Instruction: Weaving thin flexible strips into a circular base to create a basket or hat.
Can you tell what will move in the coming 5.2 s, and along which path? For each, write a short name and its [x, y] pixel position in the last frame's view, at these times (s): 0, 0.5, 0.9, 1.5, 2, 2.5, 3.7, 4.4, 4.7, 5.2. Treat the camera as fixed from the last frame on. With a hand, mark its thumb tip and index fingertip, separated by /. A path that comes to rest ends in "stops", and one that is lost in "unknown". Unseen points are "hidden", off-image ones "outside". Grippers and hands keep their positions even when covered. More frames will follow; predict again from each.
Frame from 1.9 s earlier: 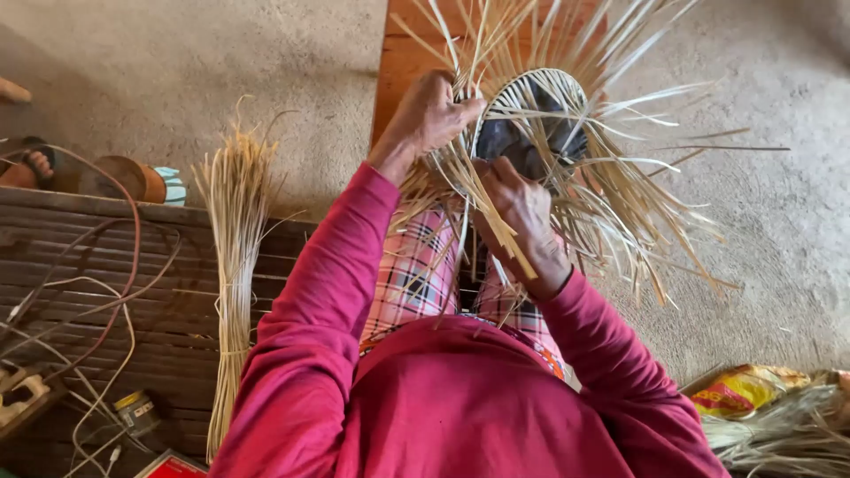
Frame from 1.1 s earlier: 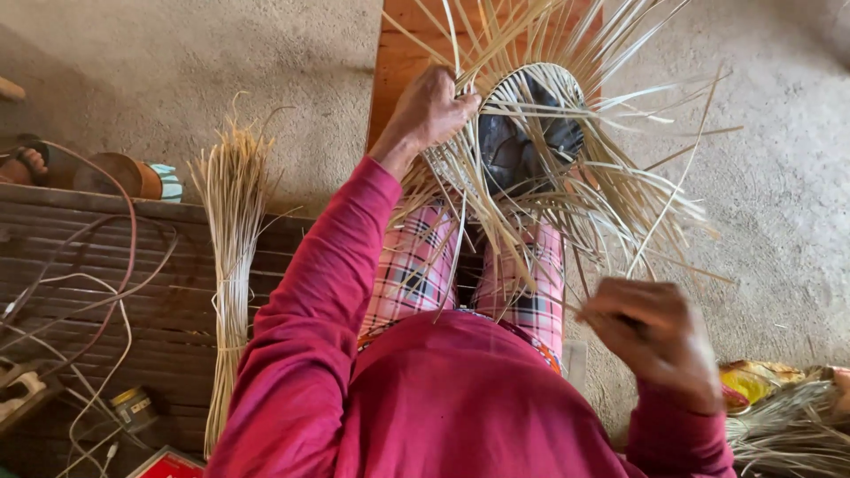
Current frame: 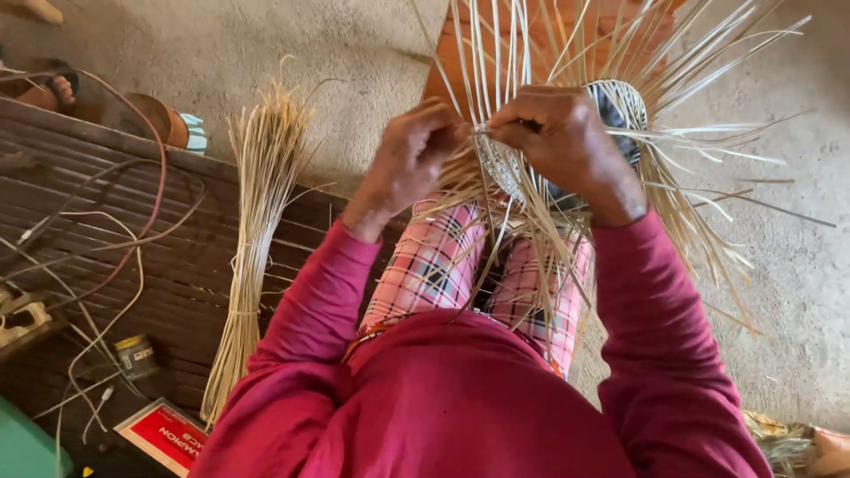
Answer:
partly woven basket on dark mold: [560, 143] [556, 146] [565, 145] [577, 147] [580, 142] [575, 144] stops
left hand: [459, 135]/[451, 149] [418, 103]/[437, 92] [464, 138]/[456, 151] [474, 136]/[470, 146] [478, 138]/[481, 141] [462, 136]/[473, 147] [466, 126]/[464, 133] [478, 131]/[480, 126] [475, 128]/[478, 134] [486, 125]/[489, 129]
right hand: [493, 121]/[500, 130] [509, 102]/[512, 114] [503, 103]/[508, 117] [675, 64]/[660, 80] [548, 122]/[565, 134] [495, 135]/[497, 119] [480, 113]/[483, 117] [489, 92]/[493, 107] [479, 113]/[485, 114] [489, 95]/[493, 95]

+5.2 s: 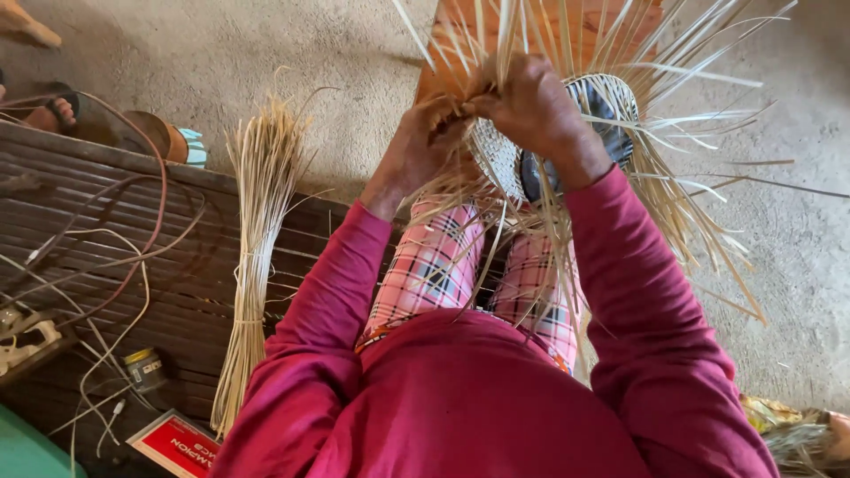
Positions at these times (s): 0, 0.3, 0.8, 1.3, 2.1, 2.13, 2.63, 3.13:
left hand: [470, 126]/[473, 129] [480, 123]/[476, 136] [479, 119]/[473, 135] [485, 115]/[484, 123] [493, 113]/[491, 126] [491, 114]/[490, 125] [498, 112]/[498, 110] [499, 110]/[499, 113]
right hand: [471, 96]/[475, 95] [476, 125]/[482, 132] [484, 109]/[493, 115] [492, 100]/[497, 86] [505, 107]/[507, 118] [509, 101]/[512, 116] [512, 105]/[509, 102] [514, 79]/[526, 91]

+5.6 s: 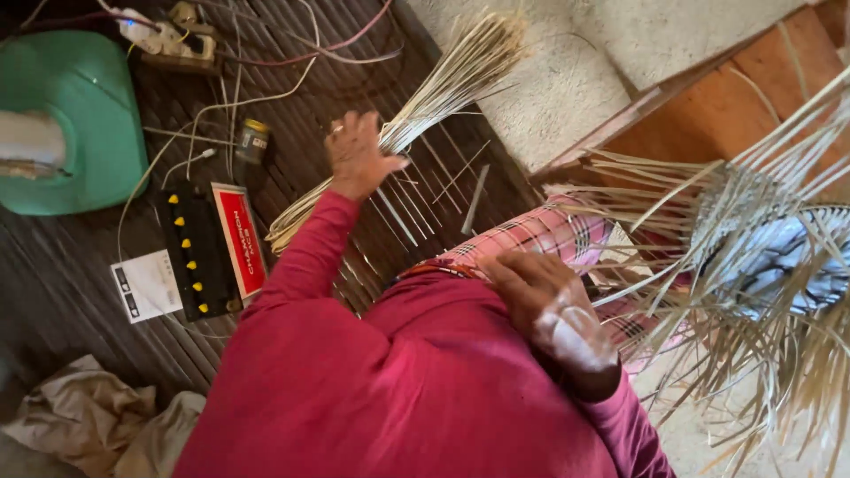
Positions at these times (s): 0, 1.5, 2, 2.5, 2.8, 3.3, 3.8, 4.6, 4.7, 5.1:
tied bundle of straw strips: [396, 135] [485, 103] [418, 113] [392, 105] stops
single thin straw strip: hidden [641, 188] [609, 251] [586, 296] outside [739, 196] [815, 221] hidden hidden hidden
left hand: [405, 160]/[377, 115] [501, 20]/outside [438, 122]/[413, 121] [702, 248]/[764, 217] [670, 305]/[747, 291] [542, 88]/[530, 92] [669, 163]/[632, 172] [648, 148]/[681, 146] [674, 152]/[669, 159] [693, 167]/[696, 164]
right hand: [498, 276]/[483, 271] [534, 282]/[537, 283] unknown

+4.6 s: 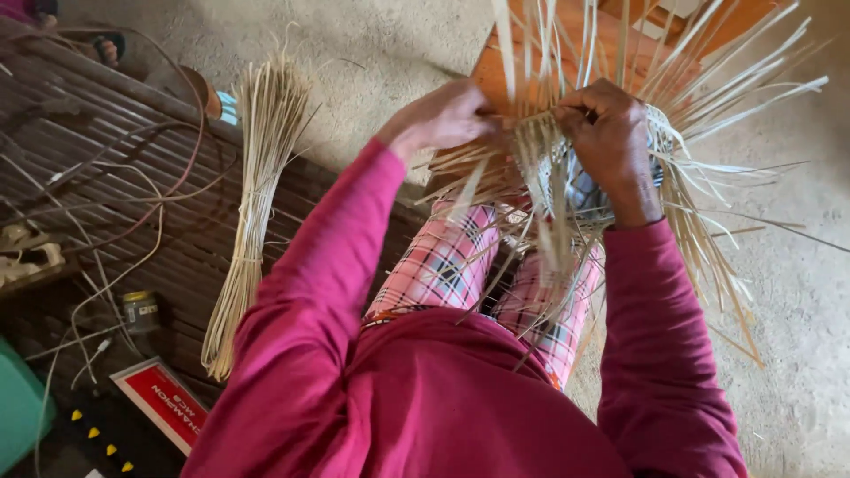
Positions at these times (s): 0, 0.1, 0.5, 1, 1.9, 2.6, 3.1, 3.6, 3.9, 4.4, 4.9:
partly woven basket on dark mold: [591, 159] [594, 163] [592, 164] [606, 164] [606, 157] [599, 160] [596, 154] [601, 155] [600, 154] [601, 156] [610, 153]
left hand: [472, 131]/[493, 116] [491, 124]/[489, 131] [505, 131]/[506, 128] [509, 133]/[500, 143] [509, 132]/[496, 140] [514, 131]/[514, 135] [514, 126]/[511, 131] [519, 114]/[516, 134] [523, 124]/[533, 119] [530, 122]/[536, 123] [540, 107]/[521, 79]
right hand: [562, 108]/[565, 116] [567, 108]/[568, 117] [568, 110]/[574, 118] [582, 112]/[581, 112] [523, 117]/[525, 121] [529, 109]/[524, 116] [523, 126]/[525, 131] [534, 109]/[536, 126] [536, 97]/[538, 90] [540, 85]/[551, 94] [531, 147]/[547, 157]

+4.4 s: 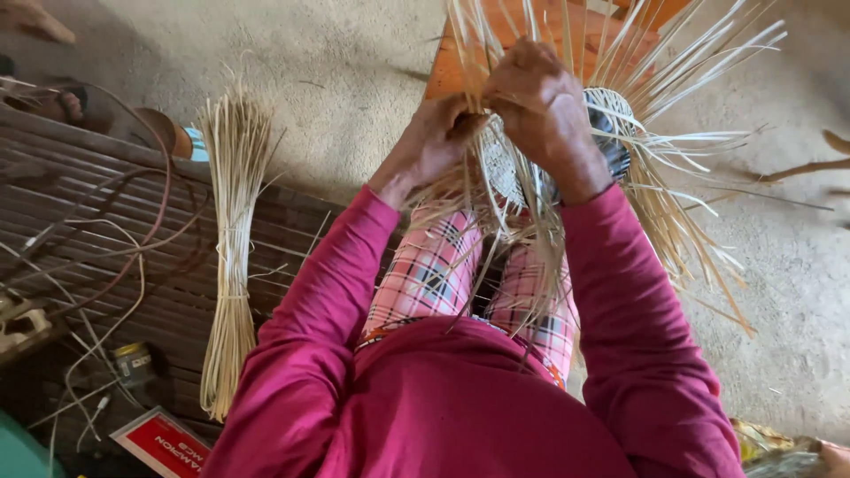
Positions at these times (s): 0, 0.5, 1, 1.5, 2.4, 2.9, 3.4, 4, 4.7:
partly woven basket on dark mold: [555, 146] [564, 141] [565, 142] [568, 139] [565, 155] [565, 155] [572, 145] [574, 143] [583, 145]
single thin straw strip: hidden hidden hidden hidden [314, 139] [349, 286] hidden hidden hidden
left hand: [482, 123]/[489, 123] [488, 108]/[469, 82] [487, 111]/[464, 126] [482, 112]/[467, 129] [242, 244]/[261, 258] [331, 257]/[332, 257] [487, 115]/[450, 134] [507, 130]/[509, 140] [504, 157]/[506, 134]
right hand: [484, 87]/[495, 94] [487, 147]/[504, 154] [516, 228]/[511, 228] [505, 264]/[510, 276] [532, 273]/[531, 272] [604, 163]/[617, 199] [605, 149]/[597, 194] [611, 151]/[609, 177] [599, 160]/[589, 198]

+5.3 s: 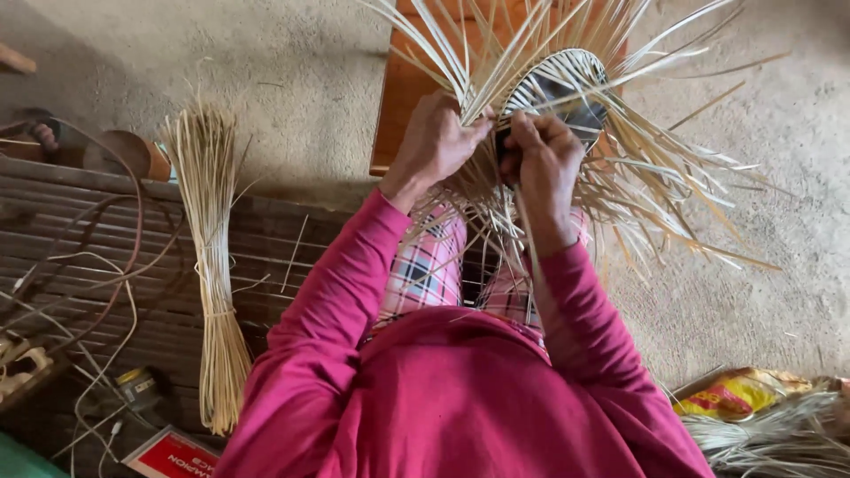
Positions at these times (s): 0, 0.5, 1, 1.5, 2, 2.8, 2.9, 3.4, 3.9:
partly woven basket on dark mold: [538, 119] [536, 126] [539, 125] [529, 127] [513, 132] [492, 142] [491, 140] [515, 134] [519, 129]
left hand: [494, 120]/[468, 130] [494, 122]/[488, 129] [478, 116]/[480, 96] [487, 104]/[476, 69] [421, 172]/[408, 175] [414, 175]/[418, 182] [417, 178]/[419, 183] [426, 174]/[434, 173] [425, 174]/[435, 156]
right hand: [524, 118]/[518, 132] [527, 101]/[524, 102] [499, 110]/[493, 105] [424, 203]/[410, 211] [398, 215]/[384, 219] [525, 109]/[500, 117] [484, 158]/[474, 120] [429, 150]/[439, 154] [418, 148]/[420, 145]

